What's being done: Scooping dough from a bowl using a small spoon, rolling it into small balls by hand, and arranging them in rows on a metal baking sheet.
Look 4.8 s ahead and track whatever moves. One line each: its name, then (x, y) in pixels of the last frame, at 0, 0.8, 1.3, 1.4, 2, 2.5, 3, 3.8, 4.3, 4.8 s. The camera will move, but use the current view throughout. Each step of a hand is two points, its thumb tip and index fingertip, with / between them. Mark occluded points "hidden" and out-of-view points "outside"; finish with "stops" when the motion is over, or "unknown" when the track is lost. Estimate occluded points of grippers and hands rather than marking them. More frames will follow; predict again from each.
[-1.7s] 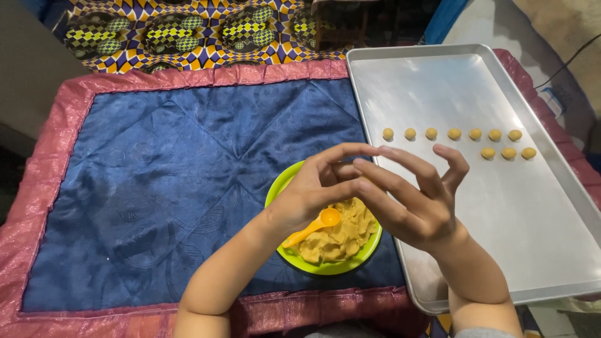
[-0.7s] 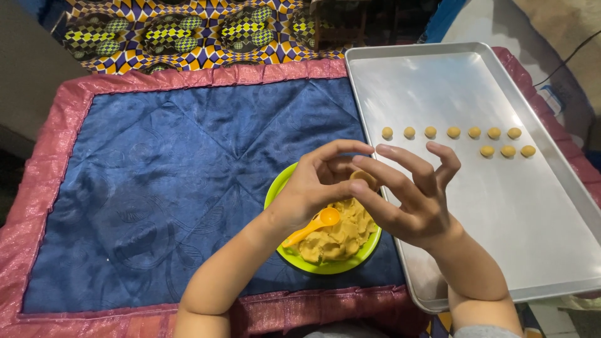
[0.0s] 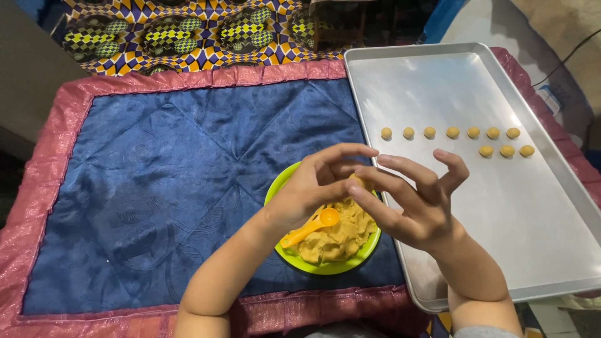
small yellow dough ball: (357, 181) (357, 177) (355, 177) (355, 177) (356, 176) (356, 175) (356, 177) (356, 179) (360, 184) (359, 207)
left hand: (357, 189)/(375, 156) (358, 184)/(373, 156) (358, 185)/(371, 159) (357, 189)/(370, 160) (357, 181)/(369, 156) (361, 188)/(368, 154) (358, 189)/(365, 153) (360, 189)/(370, 158) (361, 196)/(369, 150) (363, 221)/(375, 170)
right hand: (359, 180)/(356, 191) (358, 178)/(353, 185) (362, 175)/(353, 184) (361, 175)/(351, 183) (356, 172)/(355, 178) (361, 176)/(357, 182) (360, 176)/(354, 182) (359, 169)/(354, 186) (366, 207)/(353, 159) (368, 218)/(345, 198)

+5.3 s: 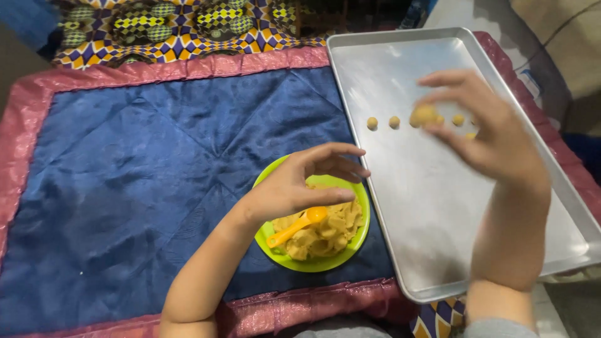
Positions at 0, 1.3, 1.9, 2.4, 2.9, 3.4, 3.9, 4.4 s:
small orange plastic spoon: (301, 223) (301, 223) (301, 223) (301, 223) (300, 210) (302, 209) (273, 184) (264, 185)
small yellow dough ball: (424, 115) (451, 132) stops
left hand: (352, 198)/(364, 158) (371, 202)/(380, 173) (374, 204)/(381, 176) (353, 210)/(362, 186) (301, 219)/(297, 206) (296, 215)/(294, 218) (262, 186)/(270, 187) (256, 188)/(279, 191)
right hand: (422, 131)/(420, 106) (487, 125)/(475, 112) (476, 132)/(473, 121) (449, 135)/(451, 135) (392, 150)/(387, 130) (327, 187)/(321, 178) (311, 184)/(303, 175) (319, 183)/(309, 170)

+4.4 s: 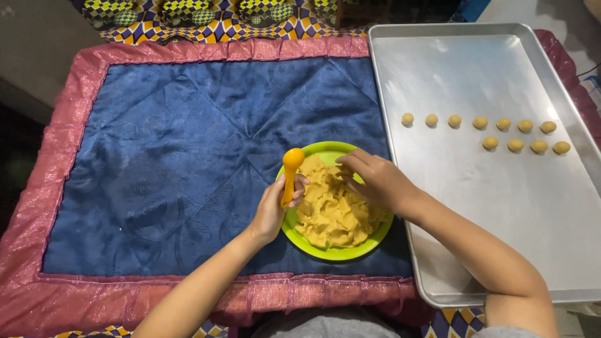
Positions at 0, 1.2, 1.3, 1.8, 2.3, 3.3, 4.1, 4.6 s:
small orange plastic spoon: (290, 175) (297, 181) (297, 180) (299, 182) (300, 182) stops
left hand: (284, 176)/(306, 181) (297, 184)/(305, 191) (297, 184)/(305, 191) (298, 185)/(306, 192) (299, 186)/(306, 193) (301, 187)/(308, 194) stops
right hand: (347, 178)/(339, 164) (338, 184)/(332, 180) (338, 186)/(334, 184) (346, 191)/(335, 187) (358, 192)/(336, 182) (366, 164)/(349, 153) (369, 168)/(354, 167) (365, 164)/(351, 152)

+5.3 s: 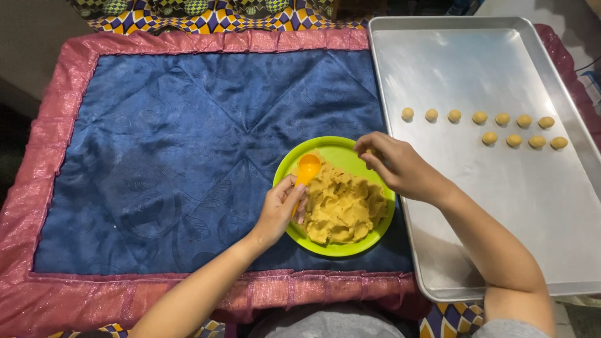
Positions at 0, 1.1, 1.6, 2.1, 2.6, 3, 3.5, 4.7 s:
small orange plastic spoon: (302, 180) (304, 180) (305, 180) (312, 187) (313, 197) (321, 206) stops
small piece of yellow dough: (370, 151) (364, 156) (364, 154) (352, 181) (330, 183) (338, 191) (340, 198) hidden
left hand: (302, 186)/(309, 192) (303, 186)/(310, 193) (304, 188)/(311, 194) (313, 193)/(318, 196) (318, 200)/(323, 199) (326, 209)/(331, 203) (327, 211)/(333, 206) (322, 207)/(328, 201)
right hand: (364, 156)/(355, 153) (362, 165)/(350, 149) (358, 169)/(347, 135) (355, 184)/(329, 161) (333, 186)/(322, 171) (330, 190)/(321, 185) (336, 183)/(323, 187) (336, 189)/(329, 180)

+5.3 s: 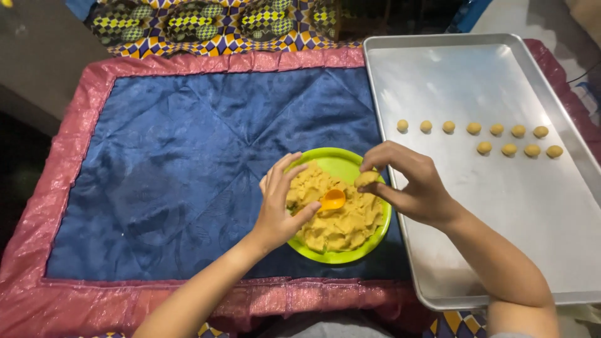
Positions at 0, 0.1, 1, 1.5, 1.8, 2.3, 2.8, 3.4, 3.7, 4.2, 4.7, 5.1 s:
left hand: (321, 202)/(309, 165) (325, 199)/(314, 147) (371, 129)/(375, 115) (358, 145)/(380, 131) (351, 183)/(388, 133) (374, 152)/(396, 138) (381, 157)/(404, 142) (368, 156)/(386, 147) (392, 185)/(407, 153) (377, 157)/(404, 141) (372, 168)/(395, 157) (363, 191)/(388, 156)
right hand: (358, 187)/(358, 171) (361, 195)/(363, 179) (352, 168)/(371, 116) (339, 219)/(309, 164) (352, 209)/(334, 152) (352, 207)/(330, 146) (350, 219)/(322, 161) (342, 235)/(307, 175) (349, 226)/(320, 171) (349, 221)/(320, 165) (356, 213)/(337, 145) (355, 233)/(323, 181)

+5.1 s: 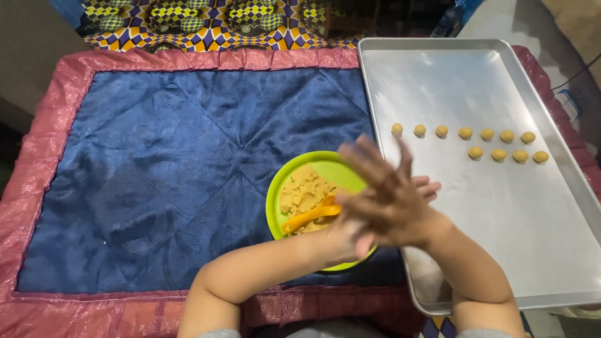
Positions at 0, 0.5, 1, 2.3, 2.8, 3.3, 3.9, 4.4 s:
left hand: (370, 212)/(394, 174) (386, 172)/(412, 154) (380, 169)/(404, 157) (385, 165)/(404, 144) (381, 166)/(400, 164) (372, 163)/(396, 155) (367, 149)/(397, 148) (365, 157)/(405, 151)
right hand: (363, 258)/(331, 204) (365, 258)/(336, 191) (362, 244)/(337, 176) (355, 243)/(325, 180) (359, 231)/(336, 162) (354, 244)/(326, 175) (349, 251)/(320, 181) (351, 237)/(336, 168)

